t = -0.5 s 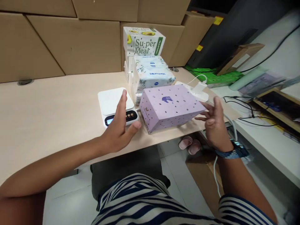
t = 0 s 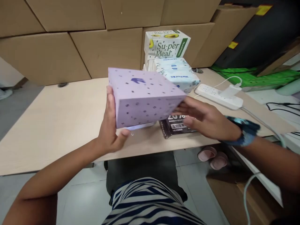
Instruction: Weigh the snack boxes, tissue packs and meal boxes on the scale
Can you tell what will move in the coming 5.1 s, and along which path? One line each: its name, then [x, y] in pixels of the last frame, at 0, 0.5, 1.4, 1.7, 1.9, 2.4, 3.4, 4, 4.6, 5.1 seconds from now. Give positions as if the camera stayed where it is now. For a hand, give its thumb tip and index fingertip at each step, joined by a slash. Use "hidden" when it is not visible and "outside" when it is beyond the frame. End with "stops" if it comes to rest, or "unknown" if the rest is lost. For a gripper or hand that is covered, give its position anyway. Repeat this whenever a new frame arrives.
purple dotted box: [143, 97] [133, 94] [135, 94] [132, 92] [108, 77] [88, 98] [89, 83] [92, 76] stops
dark brown snack box: [177, 125] [177, 125] [177, 125] [177, 125] [177, 125] [177, 125] [177, 125] [177, 125] [151, 106] [133, 100]
right hand: [179, 122]/[164, 98] [154, 93]/[152, 92] [151, 104]/[152, 100] [146, 102]/[144, 96] [115, 84]/[117, 75] [92, 98]/[101, 93] [89, 90]/[82, 80] [231, 107]/[220, 104] [181, 145]/[187, 99] [148, 109]/[148, 96]

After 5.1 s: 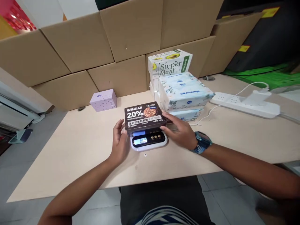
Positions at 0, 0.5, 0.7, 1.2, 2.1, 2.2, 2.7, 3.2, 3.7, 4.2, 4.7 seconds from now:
dark brown snack box: [144, 117] [145, 117] [145, 117] [146, 116] [146, 115] [146, 115] [146, 115] [146, 115] [146, 115] [145, 115] [91, 98]
left hand: [125, 128]/[122, 119] [127, 132]/[126, 122] [127, 133]/[125, 121] [133, 135]/[125, 121] [129, 134]/[125, 119] [129, 134]/[125, 119] [130, 134]/[126, 119] [130, 134]/[127, 119] [130, 134]/[128, 120] [142, 142]/[127, 115] [94, 109]/[77, 100]
right hand: [161, 126]/[159, 113] [164, 129]/[168, 110] [176, 132]/[171, 112] [176, 126]/[167, 120] [174, 123]/[165, 112] [174, 123]/[165, 112] [173, 123]/[164, 113] [173, 124]/[164, 112] [173, 124]/[164, 113] [165, 126]/[158, 112] [101, 103]/[103, 95]

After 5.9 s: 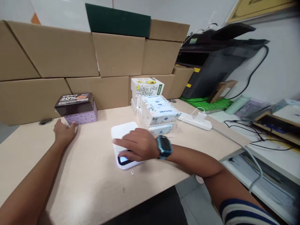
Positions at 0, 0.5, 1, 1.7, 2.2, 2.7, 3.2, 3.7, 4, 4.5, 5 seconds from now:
blue floral tissue pack: [162, 114] [165, 114] [135, 133] [135, 132] [135, 132] [135, 134] [95, 134] [86, 130] [84, 131] [81, 125] [81, 125]
blue floral tissue pack: [161, 129] [161, 129] [161, 129] [161, 129] [161, 129] [161, 129] [161, 129] [161, 129] [161, 129] [161, 129] [168, 125]
left hand: [74, 121]/[62, 117] [166, 130]/[148, 112] [129, 154]/[118, 134] [113, 148]/[106, 132] [113, 147]/[107, 132] [131, 158]/[116, 132] [83, 135]/[79, 130] [69, 140]/[68, 135] [69, 142]/[67, 144] [88, 129]/[87, 132] [146, 109]/[152, 111]
right hand: [118, 157]/[111, 142] [177, 113]/[173, 107] [147, 146]/[144, 125] [153, 144]/[161, 146] [152, 146]/[160, 148] [150, 150]/[154, 147] [103, 132]/[113, 134] [96, 136]/[103, 133] [94, 133]/[104, 132] [177, 111]/[172, 114] [181, 121]/[177, 112]

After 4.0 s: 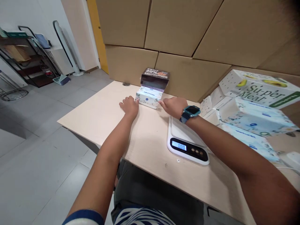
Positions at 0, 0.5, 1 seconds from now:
blue floral tissue pack: [150, 97] [154, 90] [154, 90]
blue floral tissue pack: [251, 142] [251, 142] [265, 142]
left hand: [136, 99]/[134, 100] [161, 95]/[156, 98] [250, 104]/[247, 114]
right hand: [160, 102]/[165, 106] outside/[295, 136] outside

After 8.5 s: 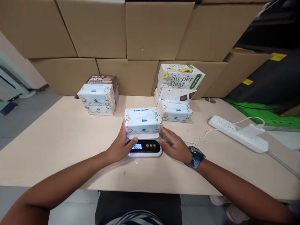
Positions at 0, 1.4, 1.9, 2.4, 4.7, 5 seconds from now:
blue floral tissue pack: [143, 121] [146, 121] [146, 120] [146, 120] [91, 124] [94, 124]
left hand: [137, 139]/[128, 117] [127, 133]/[125, 118] stops
right hand: [159, 141]/[157, 126] [162, 138]/[161, 125] [162, 138]/[161, 124] [163, 138]/[161, 125] [104, 128]/[101, 117] [108, 127]/[107, 116]

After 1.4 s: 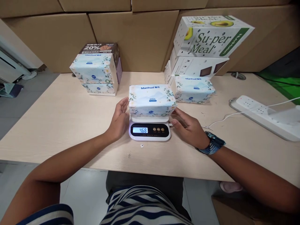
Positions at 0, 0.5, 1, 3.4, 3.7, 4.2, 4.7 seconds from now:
blue floral tissue pack: [151, 101] [152, 100] [152, 100] [88, 104] [91, 104] [90, 96] [90, 96]
blue floral tissue pack: [193, 89] [193, 89] [193, 89] [193, 89] [193, 89] [193, 89] [203, 66]
right hand: [170, 120]/[169, 106] [170, 120]/[170, 105] [171, 120]/[169, 105] [103, 109]/[100, 97] [108, 108]/[106, 96] [215, 80]/[217, 74] [240, 73]/[210, 66]

